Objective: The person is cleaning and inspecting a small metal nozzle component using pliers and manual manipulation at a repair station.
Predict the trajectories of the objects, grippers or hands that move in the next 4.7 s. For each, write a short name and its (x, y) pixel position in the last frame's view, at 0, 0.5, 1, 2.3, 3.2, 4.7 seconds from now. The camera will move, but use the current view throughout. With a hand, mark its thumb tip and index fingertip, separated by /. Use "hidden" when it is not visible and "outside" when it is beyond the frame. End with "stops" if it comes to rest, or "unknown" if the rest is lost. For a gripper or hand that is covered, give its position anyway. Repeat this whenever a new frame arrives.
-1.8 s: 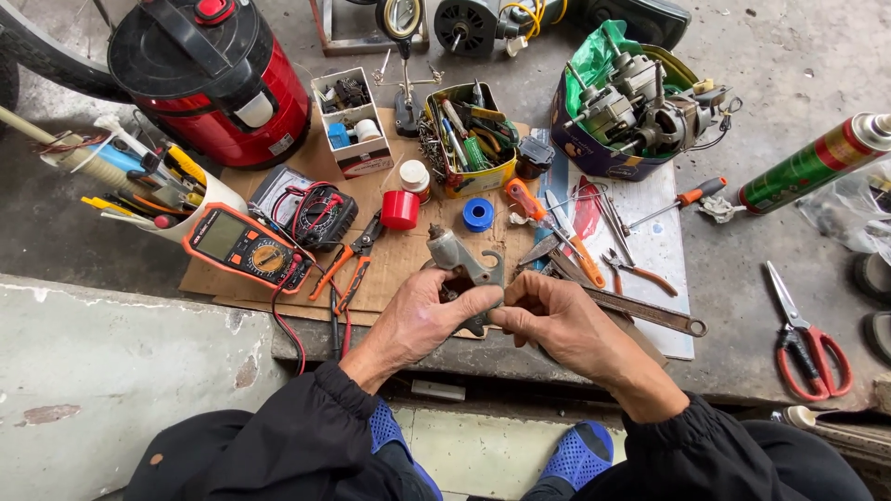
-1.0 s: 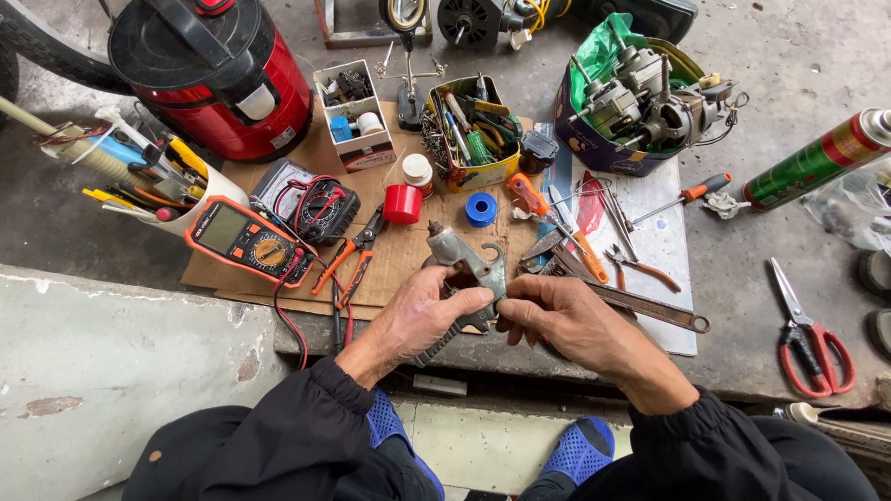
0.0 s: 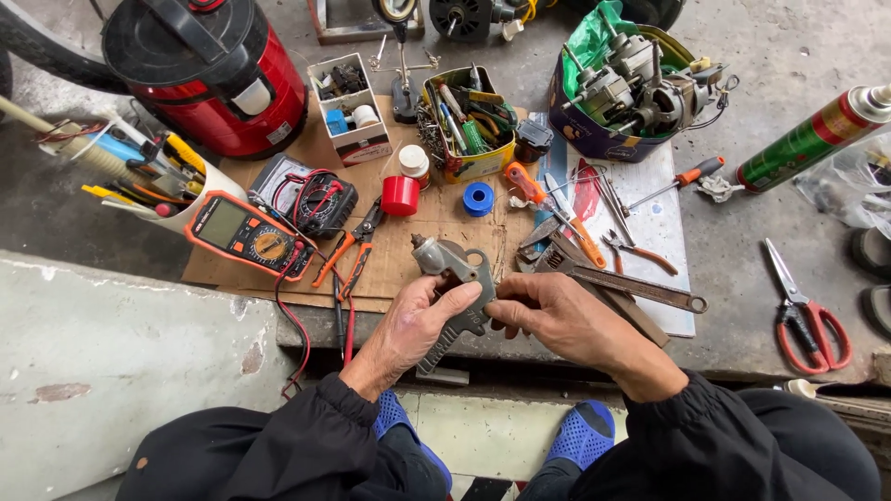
grey metal spray gun: (459, 287) (442, 332) (451, 343) (400, 326) (407, 328) (414, 362)
red-handled needle-nose pliers: hidden (535, 318) (535, 318) (506, 350) (490, 367) (510, 336)
left hand: (484, 286)/(480, 296) (460, 336)/(466, 336) (460, 351)/(465, 360) (412, 327)/(421, 317) (436, 337)/(430, 312) (424, 323)/(431, 340)
right hand: (489, 309)/(485, 310) (478, 351)/(469, 366) (480, 373)/(481, 365) (496, 376)/(496, 386) (482, 386)/(488, 409) (527, 336)/(537, 313)

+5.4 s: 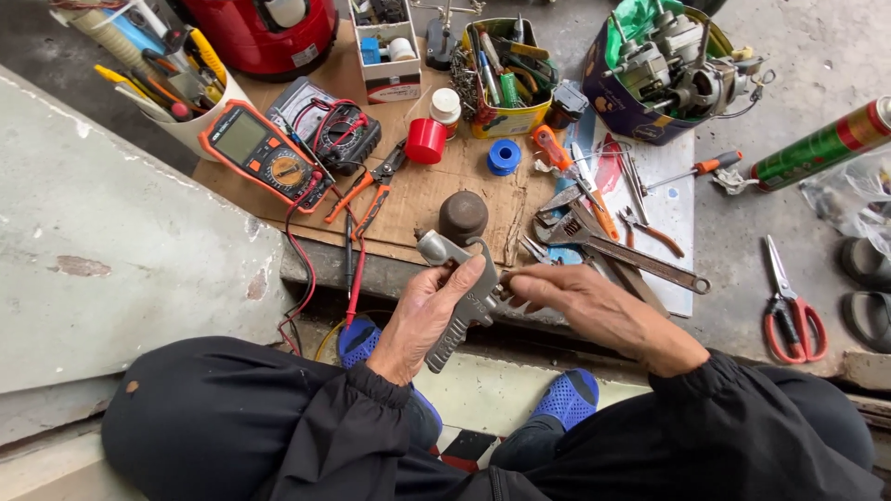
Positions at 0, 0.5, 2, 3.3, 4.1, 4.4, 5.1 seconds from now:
grey metal spray gun: (465, 289) (469, 294) (478, 293) (447, 252) (422, 134) (423, 121) (433, 135)
large adjustable wrench: (621, 253) (621, 253) (621, 253) (597, 240) (555, 188) (533, 172) (530, 171)
left hand: (480, 263)/(483, 287) (496, 278)/(491, 309) (488, 282)/(487, 308) (450, 237)/(459, 241) (439, 98)/(451, 111) (438, 94)/(451, 104) (452, 99)/(460, 123)
right hand: (513, 274)/(505, 290) (507, 314)/(507, 313) (502, 317)/(499, 312) (590, 273)/(581, 266) (528, 194)/(510, 191) (508, 190)/(497, 192) (508, 199)/(511, 178)

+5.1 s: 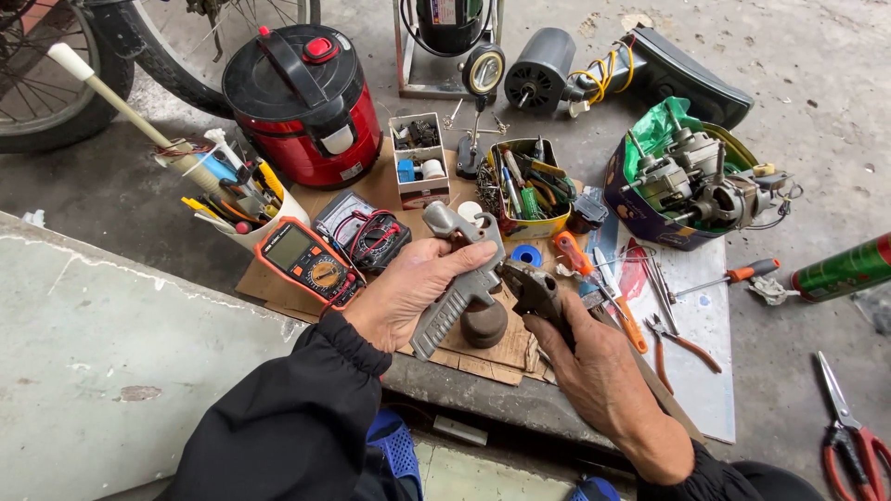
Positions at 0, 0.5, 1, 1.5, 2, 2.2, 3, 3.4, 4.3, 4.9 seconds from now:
grey metal spray gun: (464, 276) (469, 293) (466, 278) (473, 283) (477, 289) (488, 297) (489, 298) (492, 299) (493, 299) (483, 297)
large adjustable wrench: (554, 317) (630, 363) (581, 324) (572, 329) (569, 331) (572, 342) stops
left hand: (480, 247)/(489, 262) (486, 268)/(495, 274) (479, 246)/(489, 257) (491, 252)/(499, 261) (495, 261)/(505, 268) (512, 273)/(513, 288) (519, 274)/(507, 284) (510, 272)/(508, 288) (520, 275)/(509, 282) (502, 266)/(498, 278)
right hand: (535, 330)/(539, 307) (572, 322)/(543, 279) (564, 337)/(550, 297) (557, 330)/(541, 312) (548, 339)/(542, 317) (533, 347)/(550, 360) (566, 337)/(560, 280) (566, 341)/(569, 279) (560, 332)/(555, 288) (550, 345)/(549, 288)

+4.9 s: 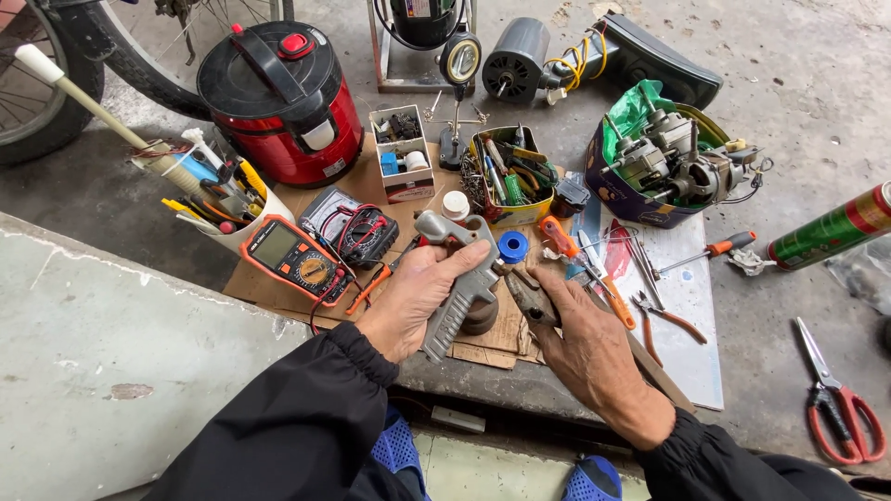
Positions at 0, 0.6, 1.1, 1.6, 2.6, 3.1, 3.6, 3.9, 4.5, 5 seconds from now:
grey metal spray gun: (465, 278) (471, 281) (466, 293) (465, 305) (468, 296) (473, 302) (482, 323) (472, 325) (470, 301) (479, 314)
large adjustable wrench: (551, 313) (557, 311) (558, 327) (556, 340) (574, 328) (570, 345) (567, 362) (606, 376) (645, 383) (565, 351)
left hand: (482, 246)/(479, 259) (496, 255)/(486, 265) (494, 271)/(488, 283) (491, 292)/(495, 297) (498, 280)/(481, 280) (497, 280)/(491, 286) (511, 312)/(503, 316) (505, 319)/(485, 319) (487, 319)/(460, 323) (511, 292)/(500, 300)
right hand: (534, 321)/(530, 265) (523, 316)/(527, 331) (524, 334)/(531, 351) (524, 356)/(528, 349) (547, 338)/(543, 320) (542, 355)/(547, 366) (527, 370)/(542, 399) (541, 375)/(540, 355) (562, 363)/(540, 320) (539, 366)/(543, 382)

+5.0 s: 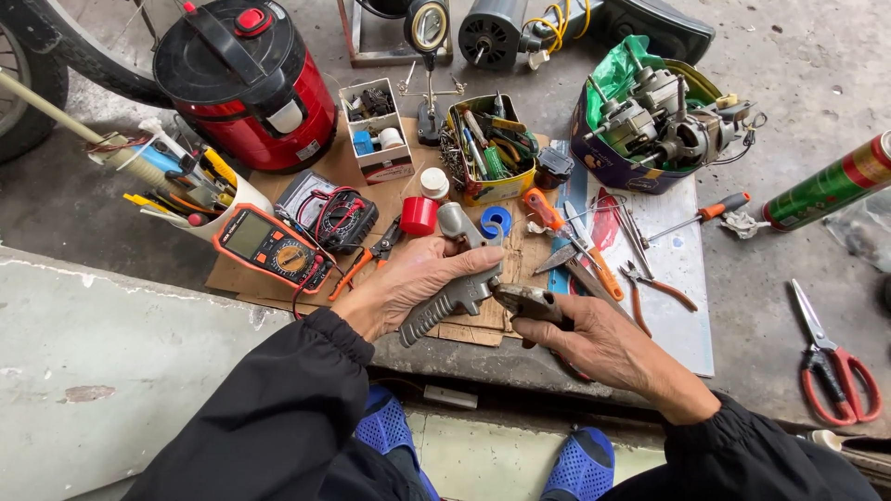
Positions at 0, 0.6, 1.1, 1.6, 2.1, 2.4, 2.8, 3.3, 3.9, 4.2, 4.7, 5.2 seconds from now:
grey metal spray gun: (461, 278) (464, 286) (463, 291) (487, 275) (455, 278) (462, 282) (467, 291) (478, 269) (471, 277) (470, 282) (491, 264) (471, 275)
large adjustable wrench: (551, 312) (554, 324) (549, 322) (613, 365) (550, 307) (552, 315) (551, 325) (629, 351) (558, 314) (555, 314) (632, 348) (560, 311)
left hand: (492, 253)/(484, 263) (494, 272)/(486, 278) (499, 285)/(485, 295) (501, 294)/(470, 297) (491, 250)/(475, 268) (497, 255)/(487, 272) (502, 278)/(491, 290) (501, 287)/(467, 297) (511, 249)/(492, 271) (505, 256)/(489, 277) (505, 288)/(474, 291) (515, 239)/(490, 266)
right hand: (524, 328)/(530, 345) (521, 340)/(524, 369) (527, 342)/(525, 326) (538, 333)/(523, 321) (519, 318)/(536, 342) (515, 331)/(528, 363) (519, 345)/(527, 366) (536, 339)/(530, 315) (522, 330)/(530, 360) (523, 330)/(534, 355) (538, 330)/(534, 313) (523, 317)/(533, 349)

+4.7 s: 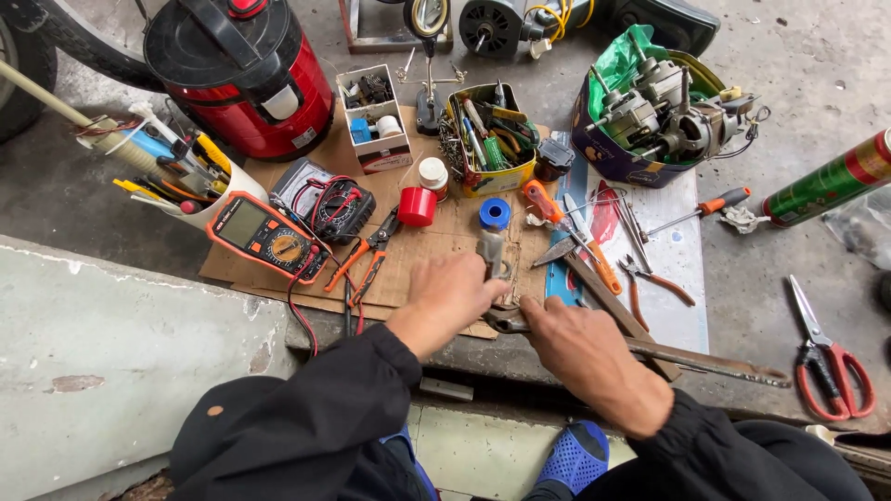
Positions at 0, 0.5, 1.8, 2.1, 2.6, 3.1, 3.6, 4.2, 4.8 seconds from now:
grey metal spray gun: (491, 262) (471, 273) (475, 277) (477, 281) (483, 263) (478, 278) (484, 267) (474, 279) (470, 276)
large adjustable wrench: (633, 348) (562, 310) (569, 313) (565, 314) (631, 340) (565, 315) (638, 325) (564, 318) (562, 317)
left hand: (505, 286)/(474, 289) (517, 237)/(492, 264) (511, 245)/(492, 272) (512, 253)/(498, 276) (512, 270)/(483, 293) (515, 246)/(499, 274) (516, 291)/(473, 295) (516, 256)/(497, 277) (508, 252)/(499, 270)
right hand: (538, 329)/(534, 311) (524, 316)/(534, 349) (536, 315)/(543, 350) (533, 325)/(543, 359) (551, 331)/(535, 299) (536, 325)/(544, 360) (545, 325)/(535, 307) (530, 329)/(545, 350) (533, 326)/(541, 360)

